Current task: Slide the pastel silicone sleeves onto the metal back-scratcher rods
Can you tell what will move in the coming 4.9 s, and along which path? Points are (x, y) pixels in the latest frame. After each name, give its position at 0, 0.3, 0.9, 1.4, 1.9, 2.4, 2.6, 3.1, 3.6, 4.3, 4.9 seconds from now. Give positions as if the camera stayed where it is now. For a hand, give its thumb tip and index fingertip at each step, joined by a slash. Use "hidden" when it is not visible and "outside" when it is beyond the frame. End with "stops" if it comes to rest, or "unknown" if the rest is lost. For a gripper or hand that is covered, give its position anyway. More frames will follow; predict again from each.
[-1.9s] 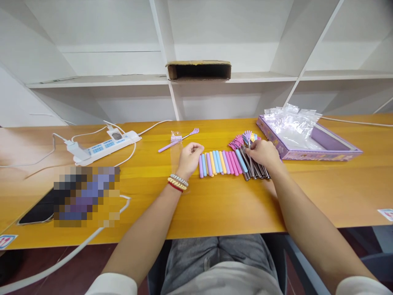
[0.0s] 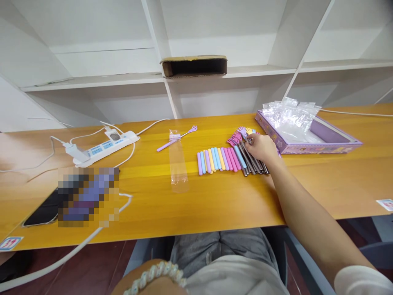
long clear plastic bag: (178, 161) (178, 161) (178, 161) (178, 161) (174, 158) (209, 197) (221, 202) (216, 205) (202, 211) (187, 215) (201, 211)
small pink and purple paper label: (174, 138) (174, 138) (174, 138) (174, 138) (177, 131) (227, 143) (221, 151) (217, 162) (213, 161) (221, 151) (272, 140)
right hand: (247, 144)/(247, 138) (247, 144)/(247, 139) (246, 139)/(248, 135) (233, 147)/(231, 146) (229, 152)/(226, 151) (228, 145)/(230, 152) (221, 154)/(222, 158) (220, 157)/(223, 157) (220, 158)/(220, 160) (227, 149)/(230, 152) (278, 140)/(279, 143)

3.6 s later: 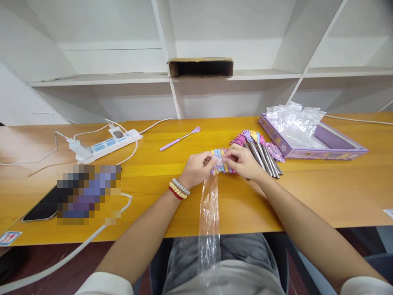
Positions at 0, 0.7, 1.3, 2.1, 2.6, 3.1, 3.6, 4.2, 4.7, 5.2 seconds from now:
long clear plastic bag: (210, 213) (195, 216) (209, 212) (204, 220) (205, 219) (210, 222) (206, 216) (204, 219) (209, 215) (212, 215)
small pink and purple paper label: (217, 162) (225, 153) (277, 144) hidden hidden hidden hidden hidden hidden hidden
left hand: (218, 160)/(216, 163) (217, 167)/(216, 161) (215, 162)/(212, 157) (222, 167)/(218, 165) (221, 166)/(217, 164) (216, 164)/(217, 159) (220, 159)/(218, 160) (221, 161)/(217, 162) (218, 158)/(216, 154) (217, 159)/(215, 155)
right hand: (224, 159)/(224, 161) (232, 150)/(234, 154) (283, 143)/(284, 147) (237, 143)/(226, 157) (225, 159)/(224, 159) (223, 160)/(222, 160) (221, 163)/(221, 161) (221, 164)/(221, 164) (229, 147)/(223, 161) (225, 161)/(220, 155)

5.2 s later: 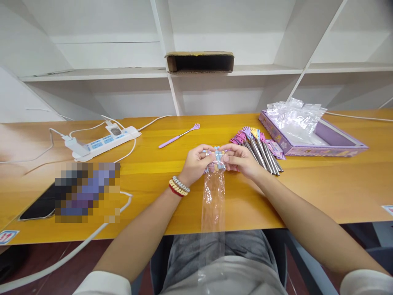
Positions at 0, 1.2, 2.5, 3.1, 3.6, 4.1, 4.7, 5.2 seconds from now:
purple-headed metal back scratcher: (182, 135) (182, 135) (182, 135) (182, 135) (182, 135) (182, 135) (179, 136) (191, 133)
lilac silicone sleeve: (169, 142) (169, 142) (169, 142) (169, 142) (169, 142) (169, 142) (171, 142) (178, 138)
long clear plastic bag: (213, 213) (223, 204) (244, 123) (280, 123) (297, 124) (294, 123) hidden hidden
left hand: (217, 156)/(215, 153) (222, 160)/(216, 158) (181, 132)/(174, 131) (194, 142)/(189, 137) (198, 148)/(196, 142) (183, 143)/(182, 138) (171, 147)/(166, 144) (172, 142)/(174, 140)
right hand: (225, 159)/(220, 152) (222, 159)/(225, 153) (247, 139)/(252, 125) unknown

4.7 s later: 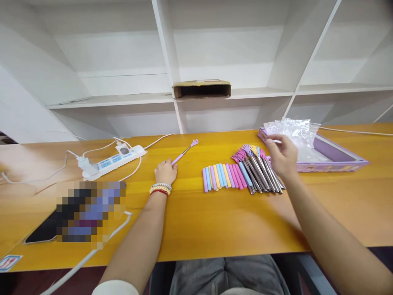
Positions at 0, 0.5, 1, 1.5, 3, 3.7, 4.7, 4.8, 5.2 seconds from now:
purple-headed metal back scratcher: (184, 153) (195, 150) (233, 168) (236, 165) (256, 181) (258, 197) (268, 161) (268, 162) (262, 164)
lilac silicone sleeve: (176, 160) (183, 157) (211, 167) (212, 166) (225, 183) (214, 188) (209, 179) stops
left hand: (176, 164)/(172, 161) (178, 160)/(179, 158) (204, 169)/(206, 167) (206, 169)/(207, 167) (236, 186)/(224, 187) (230, 202)/(213, 198) (209, 168)/(207, 165) (209, 167)/(206, 164) (210, 169)/(209, 165)

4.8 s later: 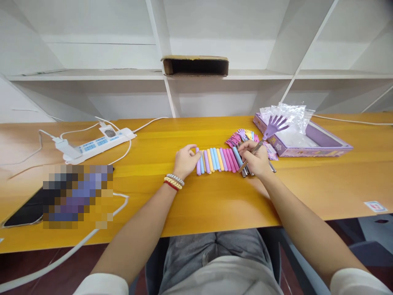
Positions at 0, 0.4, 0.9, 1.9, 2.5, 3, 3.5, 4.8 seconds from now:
purple-headed metal back scratcher: (260, 145) (255, 147) (247, 148) (235, 153) (228, 157) (222, 161) (239, 149) (268, 154)
lilac silicone sleeve: (202, 165) (202, 163) (201, 163) (192, 170) hidden hidden (192, 168) (192, 168)
left hand: (201, 151)/(199, 148) (203, 153)/(202, 150) (203, 153)/(202, 149) (193, 153)/(193, 153) (201, 148)/(198, 140) (199, 145)/(201, 140) (197, 144)/(193, 133) (191, 150)/(190, 150)
right hand: (242, 153)/(239, 152) (239, 154)/(236, 154) (234, 151)/(235, 160) (232, 154)/(237, 162) (226, 161)/(230, 169) (222, 165)/(230, 174) (237, 151)/(242, 160) (262, 149)/(264, 154)

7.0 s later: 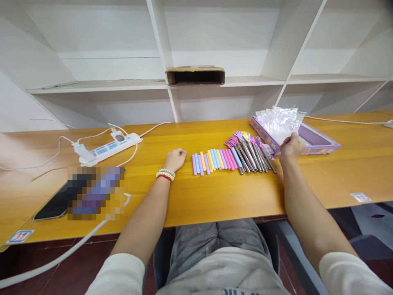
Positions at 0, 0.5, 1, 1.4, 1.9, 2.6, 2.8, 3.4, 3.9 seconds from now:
left hand: (185, 151)/(186, 156) (181, 155)/(183, 156) (183, 157)/(184, 158) (186, 158)/(186, 158) (186, 158)/(186, 158) (188, 157)/(186, 158) (191, 155)/(187, 160) stops

